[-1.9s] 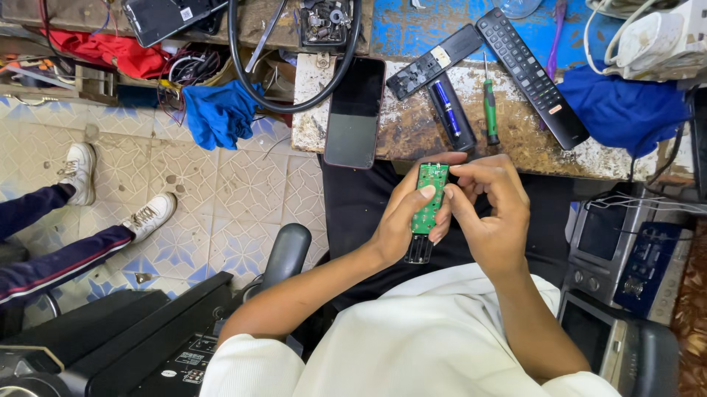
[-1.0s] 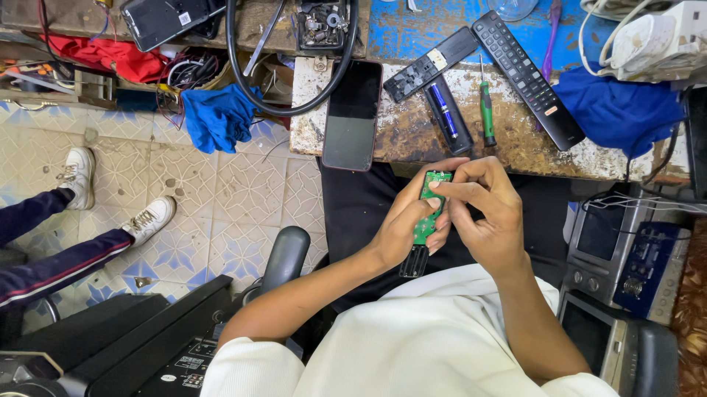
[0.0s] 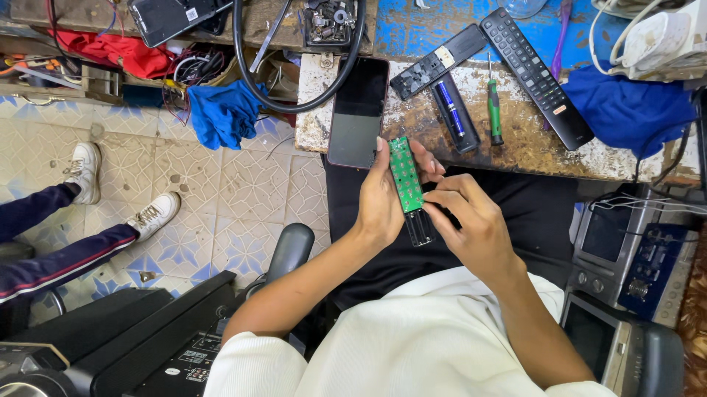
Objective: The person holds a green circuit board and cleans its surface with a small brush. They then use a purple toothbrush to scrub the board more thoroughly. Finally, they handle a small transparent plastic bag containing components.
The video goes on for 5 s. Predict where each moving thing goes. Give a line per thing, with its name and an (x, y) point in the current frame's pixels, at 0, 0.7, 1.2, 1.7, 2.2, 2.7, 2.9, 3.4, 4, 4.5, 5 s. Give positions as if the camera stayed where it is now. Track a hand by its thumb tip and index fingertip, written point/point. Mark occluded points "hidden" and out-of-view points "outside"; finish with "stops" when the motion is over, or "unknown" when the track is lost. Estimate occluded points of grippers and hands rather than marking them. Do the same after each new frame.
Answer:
green circuit board: (405, 174) (406, 175) (423, 190) (433, 188) (434, 193) (447, 220) (461, 221) (493, 211) (498, 227) (437, 211) (443, 171)
black remote inner casing: (415, 218) (412, 219) (414, 226) (413, 227) (412, 229) (409, 239) (425, 246) (478, 173) (456, 21) (450, 27) (435, 18)
black remote faceplate with white label: (437, 63) (437, 63) (437, 63) (437, 63) (437, 63) (437, 63) (437, 63) (437, 63) (437, 63) (451, 54) (445, 43)
remote back shell with blue batteries: (454, 112) (454, 112) (454, 112) (454, 112) (454, 112) (454, 112) (454, 112) (454, 112) (454, 112) (456, 117) (469, 91)
left hand: (378, 139)/(423, 145) (377, 138)/(422, 153) (408, 159)/(451, 171) (426, 162)/(443, 198) (427, 157)/(449, 180) (458, 173)/(460, 202) (476, 186)/(479, 213) (481, 166)/(478, 185) (464, 3)/outside (445, 89)/(439, 54) (445, 93)/(447, 41)
right hand: (424, 200)/(425, 196) (420, 202)/(421, 199) (479, 168)/(469, 190) (481, 169)/(467, 184) (444, 182)/(433, 165) (466, 213)/(456, 205) (480, 208)/(472, 201) (532, 196)/(525, 182) (532, 213)/(522, 199) (452, 180)/(448, 146) (461, 142)/(464, 109)

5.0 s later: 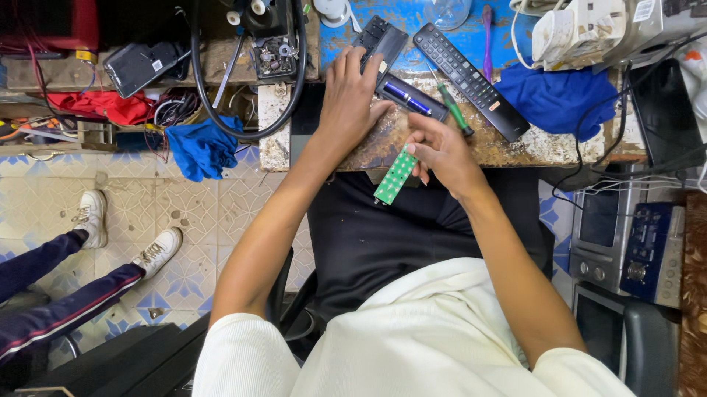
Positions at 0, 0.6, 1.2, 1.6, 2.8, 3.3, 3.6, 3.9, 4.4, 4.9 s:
green circuit board: (397, 175) (426, 164) (408, 188) (392, 185) stops
black remote inner casing: (366, 40) (348, 59) stops
black remote faceplate with white label: (382, 60) (370, 71) stops
left hand: (390, 104)/(379, 59) (429, 143)/(443, 154) (410, 172)/(429, 168) (390, 168)/(409, 166) (396, 181)/(410, 173) (392, 177)/(409, 174) stops
right hand: (406, 146)/(408, 116) (443, 128)/(440, 108) outside (617, 129)/(624, 131) (424, 167)/(421, 166) (420, 167)/(415, 169) stops

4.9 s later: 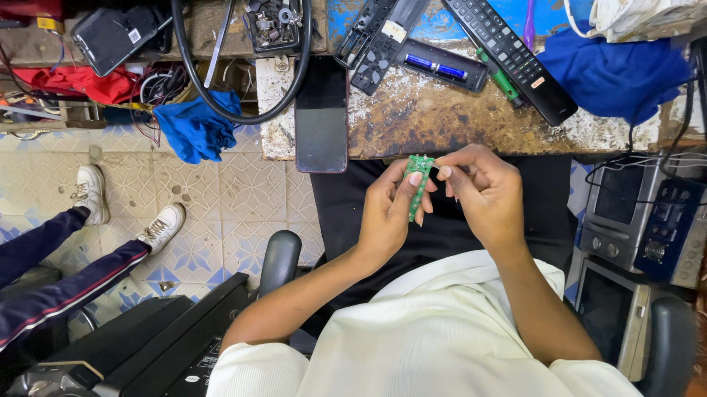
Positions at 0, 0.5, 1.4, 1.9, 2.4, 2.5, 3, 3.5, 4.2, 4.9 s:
green circuit board: (416, 186) (414, 188) (416, 186) (418, 184) (401, 179) (390, 177) (378, 181) (373, 185) stops
small thin metal blade: (435, 165) (433, 166) (434, 169) (436, 162) (430, 168) (434, 181) (414, 206) (409, 208) (405, 206) (405, 203)
left hand: (416, 171)/(434, 176) (415, 171)/(432, 177) (416, 170)/(434, 179) (416, 167)/(434, 158) (390, 158)/(418, 146) (377, 154)/(409, 145) (361, 159)/(392, 159) (357, 165)/(391, 165) stops
right hand: (446, 166)/(440, 162) (445, 166)/(436, 164) (439, 167)/(443, 162) (439, 165)/(442, 152) (434, 172)/(430, 161) (429, 182)/(425, 173) (421, 209)/(416, 205) (416, 211)/(411, 206) (410, 208)/(405, 208) (407, 207)/(407, 209)

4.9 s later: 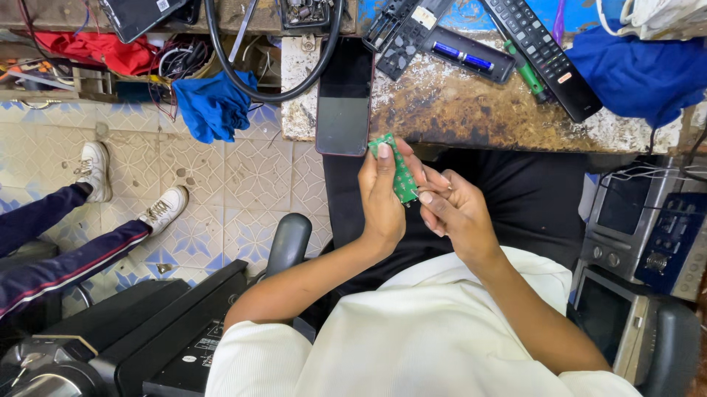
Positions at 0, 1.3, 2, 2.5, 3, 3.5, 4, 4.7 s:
green circuit board: (395, 169) (461, 191) (448, 173) stops
small thin metal blade: (423, 191) hidden (476, 177) (468, 175) (467, 174) (475, 177) (463, 175) (462, 172)
left hand: (380, 147)/(413, 150) (468, 197)/(461, 219) (452, 174)/(464, 183) (448, 175)/(462, 183) (446, 174)/(460, 179) (445, 174)/(460, 177) (445, 176)/(455, 180) (445, 176)/(453, 183)
right hand: (425, 194)/(425, 197) (489, 171)/(475, 164) (489, 185)/(482, 172) (480, 181)/(472, 174) (475, 176)/(469, 171) (477, 178)/(472, 173) (473, 177)/(466, 172) (469, 174)/(469, 170)

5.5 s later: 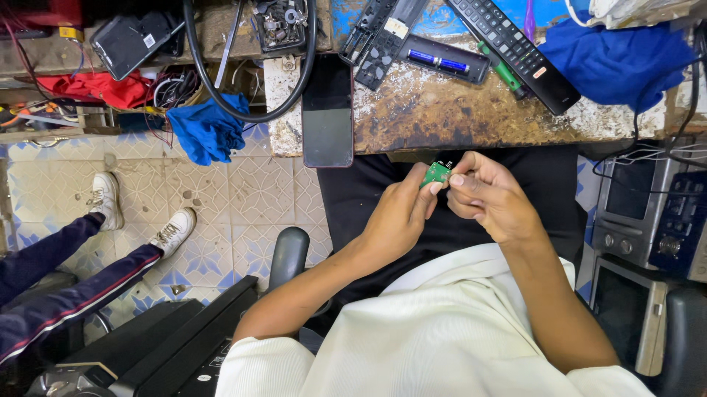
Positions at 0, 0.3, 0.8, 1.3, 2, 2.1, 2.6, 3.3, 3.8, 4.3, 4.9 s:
green circuit board: (434, 176) (433, 174) (435, 174) (439, 175) (431, 170) (430, 169) (420, 185) (421, 183) (423, 183) (425, 184) (412, 174)
small thin metal blade: hidden hidden hidden hidden hidden hidden (445, 188) (437, 200) (428, 199) (427, 198) (413, 199)
left hand: (432, 184)/(437, 194) (431, 180)/(437, 189) (430, 182)/(434, 191) (434, 181)/(435, 193) (426, 181)/(434, 179) (428, 177)/(439, 181) (419, 157)/(437, 174) (419, 154)/(437, 175) (421, 157)/(438, 178) (422, 158)/(438, 181) (404, 150)/(433, 162)
right hand: (455, 181)/(451, 173) (450, 177)/(448, 168) (446, 177)/(449, 181) (451, 179)/(453, 184) (433, 173)/(438, 168) (435, 171)/(439, 170) (426, 179)/(430, 180) (424, 191)/(427, 194) (425, 190)/(429, 198) (427, 193)/(429, 200) (421, 206)/(408, 195)

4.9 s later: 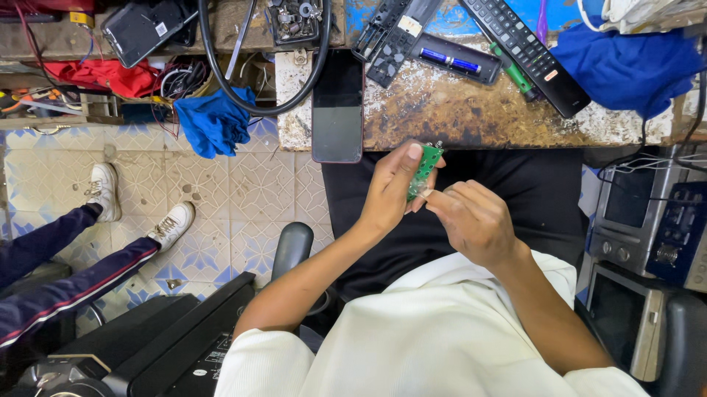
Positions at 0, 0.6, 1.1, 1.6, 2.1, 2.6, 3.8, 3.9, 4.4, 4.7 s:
green circuit board: (423, 171) (378, 145) (396, 156) (397, 156) (415, 161) (415, 165) (404, 162) (397, 164) (402, 163) (396, 161)
small thin metal blade: (424, 195) (443, 190) (458, 119) (465, 123) stops
transparent plastic film: (420, 187) (383, 163) (400, 169) (401, 167) (425, 152) (426, 158) (412, 183) (408, 187) stops
left hand: (416, 147)/(445, 159) (361, 133)/(395, 128) (392, 143)/(418, 145) (390, 143)/(418, 145) (428, 158)/(436, 147) (429, 165)/(437, 149) (398, 151)/(428, 162) (387, 151)/(422, 164) (387, 144)/(425, 161) (380, 146)/(422, 165)
right hand: (431, 202)/(419, 192) (448, 193)/(443, 183) (460, 125)/(463, 117) (503, 129)/(483, 136) (429, 165)/(415, 173) (420, 181)/(416, 193) (413, 185)/(402, 206) (412, 189)/(400, 208) (409, 191)/(393, 210) (408, 194)/(394, 211)

